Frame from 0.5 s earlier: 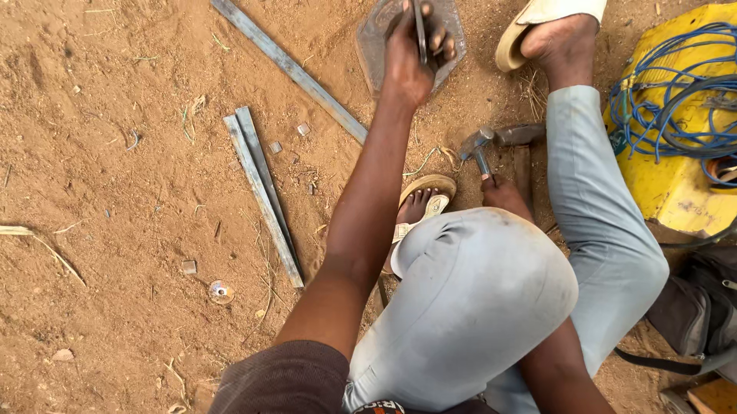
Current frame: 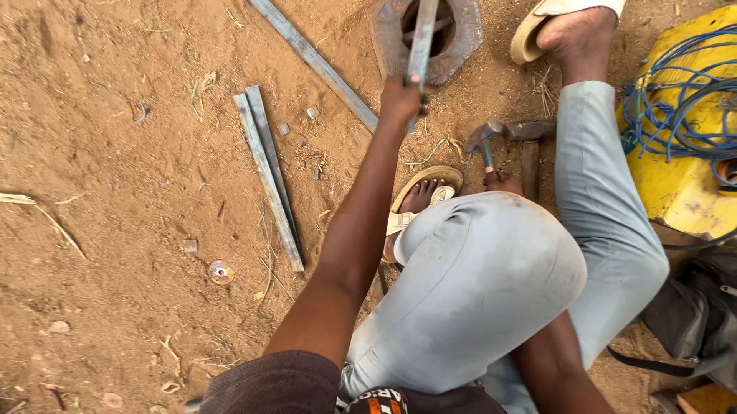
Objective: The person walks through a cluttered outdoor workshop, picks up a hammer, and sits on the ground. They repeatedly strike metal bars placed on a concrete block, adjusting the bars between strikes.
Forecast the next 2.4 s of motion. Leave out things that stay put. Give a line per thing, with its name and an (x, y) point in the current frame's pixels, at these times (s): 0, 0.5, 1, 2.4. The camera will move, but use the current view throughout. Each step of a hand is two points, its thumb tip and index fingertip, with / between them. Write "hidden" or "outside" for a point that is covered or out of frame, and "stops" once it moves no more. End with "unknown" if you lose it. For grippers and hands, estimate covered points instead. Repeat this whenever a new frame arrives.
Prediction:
flat grey metal bar: (421, 48) (423, 47) (421, 42) (407, 80)
steel claw hammer: (486, 149) (650, 66) (522, 2) hidden
left hand: (421, 76)/(418, 74) (417, 79)/(424, 91) (415, 84)/(418, 99) (388, 152)/(393, 174)
right hand: (487, 169)/(485, 184) (613, 103)/(566, 63) (508, 53)/(508, 39) (522, 5)/(510, 5)

